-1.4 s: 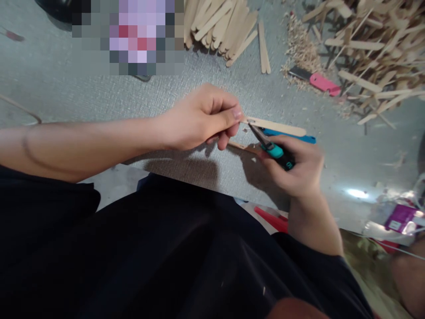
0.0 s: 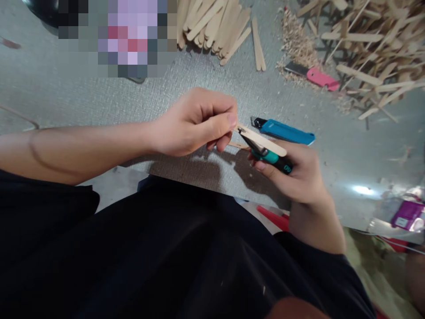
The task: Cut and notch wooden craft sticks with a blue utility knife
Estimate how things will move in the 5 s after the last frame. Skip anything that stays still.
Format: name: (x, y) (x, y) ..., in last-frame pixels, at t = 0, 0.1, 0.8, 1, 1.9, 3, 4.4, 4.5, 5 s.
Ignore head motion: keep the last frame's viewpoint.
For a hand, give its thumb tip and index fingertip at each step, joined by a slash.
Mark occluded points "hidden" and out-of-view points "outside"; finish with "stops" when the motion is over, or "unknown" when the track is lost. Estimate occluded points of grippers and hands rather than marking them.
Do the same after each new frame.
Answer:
teal-handled needle-nose pliers: (268, 155) (267, 156) (267, 158) (266, 159) (265, 161) (308, 142) (270, 145) (271, 145) (274, 135)
notched wooden craft stick: (260, 140) (260, 142) (256, 143) (255, 144) (257, 141) (240, 68) (258, 121) (254, 112) (251, 107)
left hand: (252, 129)/(218, 142) (247, 130)/(218, 143) (246, 129)/(222, 147) (247, 130)/(221, 147) (257, 115)/(207, 141) (223, 65)/(186, 91) (224, 121)/(240, 127) (233, 135)/(234, 126) (237, 110)/(226, 104)
right hand: (252, 164)/(250, 158) (252, 164)/(250, 159) (250, 165)/(251, 160) (251, 165)/(251, 161) (259, 163)/(258, 153) (292, 151)/(294, 137) (262, 152)/(261, 139) (261, 152)/(262, 138) (268, 144)/(267, 130)

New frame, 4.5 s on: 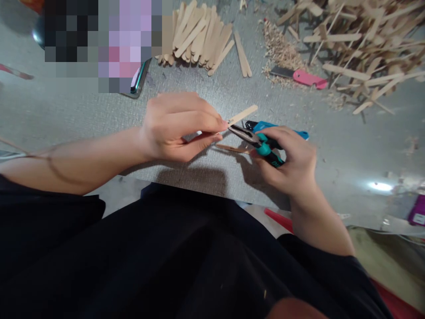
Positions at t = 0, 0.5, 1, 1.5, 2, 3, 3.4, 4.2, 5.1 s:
teal-handled needle-nose pliers: (262, 146) (265, 136) (313, 109) (312, 105) (312, 111) (255, 140) (254, 140) (256, 139) (262, 133)
notched wooden craft stick: (240, 117) (236, 113) (235, 114) (226, 117) (225, 107) (249, 93) (249, 88) (248, 87) (228, 74)
left hand: (222, 140)/(223, 131) (223, 117)/(213, 111) (219, 110)/(209, 111) (204, 113)/(206, 113) (214, 101)/(212, 106) (225, 111)/(208, 119) (226, 114)/(216, 119) (229, 119)/(215, 121) (217, 109)/(199, 110)
right hand: (255, 154)/(252, 140) (261, 145)/(259, 132) (292, 117)/(308, 102) (293, 113)/(305, 106) (289, 123)/(303, 104) (245, 146)/(248, 138) (245, 148)/(248, 136) (247, 147)/(248, 139) (254, 144)/(256, 130)

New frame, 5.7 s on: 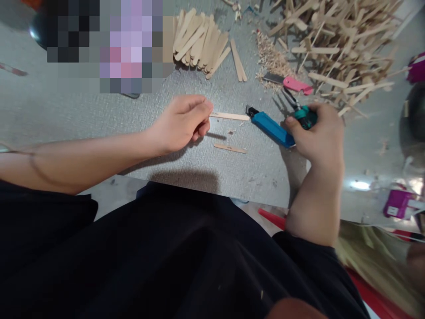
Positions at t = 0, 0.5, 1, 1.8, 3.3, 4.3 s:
notched wooden craft stick: (230, 116) (231, 117) (235, 120) (232, 95) (238, 119) (238, 123)
notched wooden craft stick: (230, 148) (230, 148) (230, 148) (237, 130) (228, 125) (227, 126)
left hand: (219, 107)/(201, 126) (217, 107)/(204, 126) (236, 111)/(206, 125) (218, 99)/(208, 116) (220, 128)/(215, 132) (217, 134)/(216, 137)
right hand: (288, 125)/(299, 113) (283, 126)/(297, 112) (285, 125)/(299, 109) (227, 131)/(240, 143) (228, 130)/(233, 131) (223, 135)/(232, 136)

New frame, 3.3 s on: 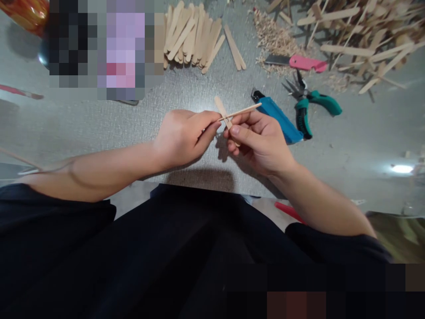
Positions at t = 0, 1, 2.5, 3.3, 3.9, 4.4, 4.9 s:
notched wooden craft stick: (239, 112) (238, 116) (231, 120) (233, 120) (233, 115) (225, 113) (220, 112)
notched wooden craft stick: (226, 120) (226, 121) (225, 120) (227, 120) (222, 115) (218, 119) (214, 118)
left hand: (219, 124)/(216, 129) (218, 131)/(218, 133) (217, 127)/(216, 130) (222, 123)/(221, 127) (215, 124)/(219, 100) (211, 120)/(216, 103) (208, 115)/(199, 127)
right hand: (224, 126)/(233, 125) (220, 132)/(233, 130) (216, 134)/(233, 125) (217, 133)/(235, 123) (217, 133)/(235, 111) (223, 134)/(226, 121) (228, 128)/(225, 123)

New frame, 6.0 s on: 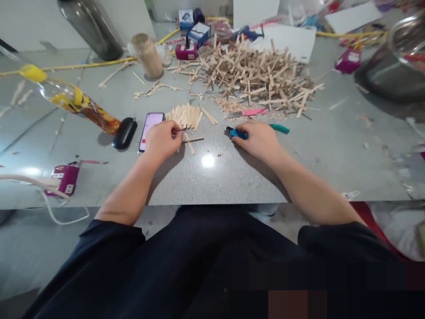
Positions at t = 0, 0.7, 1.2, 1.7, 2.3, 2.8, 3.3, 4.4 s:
blue utility knife: (240, 135) (249, 117) (256, 106) (270, 96) (271, 96) (272, 99) (252, 128) (245, 134)
plain wooden craft stick: hidden (191, 122) (221, 154) (234, 123) (240, 132) (229, 137) (221, 163) (227, 155)
left hand: (180, 134)/(178, 134) (183, 132)/(183, 135) (210, 153)/(206, 156) (221, 127)/(219, 129) (231, 134)/(228, 134) (216, 127)/(214, 132) (210, 162)/(208, 161) (220, 185)/(228, 162)
right hand: (234, 138)/(234, 134) (238, 119)/(241, 111) (245, 108)/(248, 97) (259, 99)/(261, 89) (261, 98)/(266, 87) (263, 100)/(263, 88) (249, 110)/(246, 119) (236, 138)/(234, 135)

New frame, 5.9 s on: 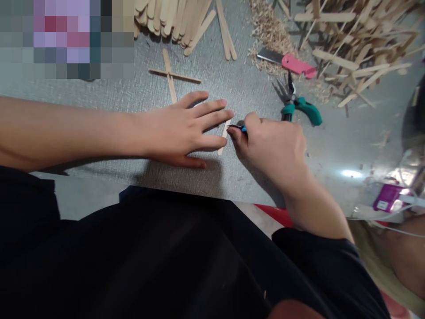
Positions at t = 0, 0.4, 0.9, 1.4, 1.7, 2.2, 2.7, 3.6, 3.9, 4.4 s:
blue utility knife: (244, 130) (243, 129) (243, 130) (242, 127) (242, 128) (245, 131) (251, 138) (267, 155) (261, 155) (257, 155)
left hand: (201, 164)/(211, 145) (203, 162)/(224, 144) (202, 164)/(228, 144) (201, 166)/(228, 144) (200, 165)/(227, 144) (203, 165)/(227, 145) (203, 166)/(231, 151) (204, 164)/(231, 141) (204, 166)/(230, 142) (203, 166)/(229, 144)

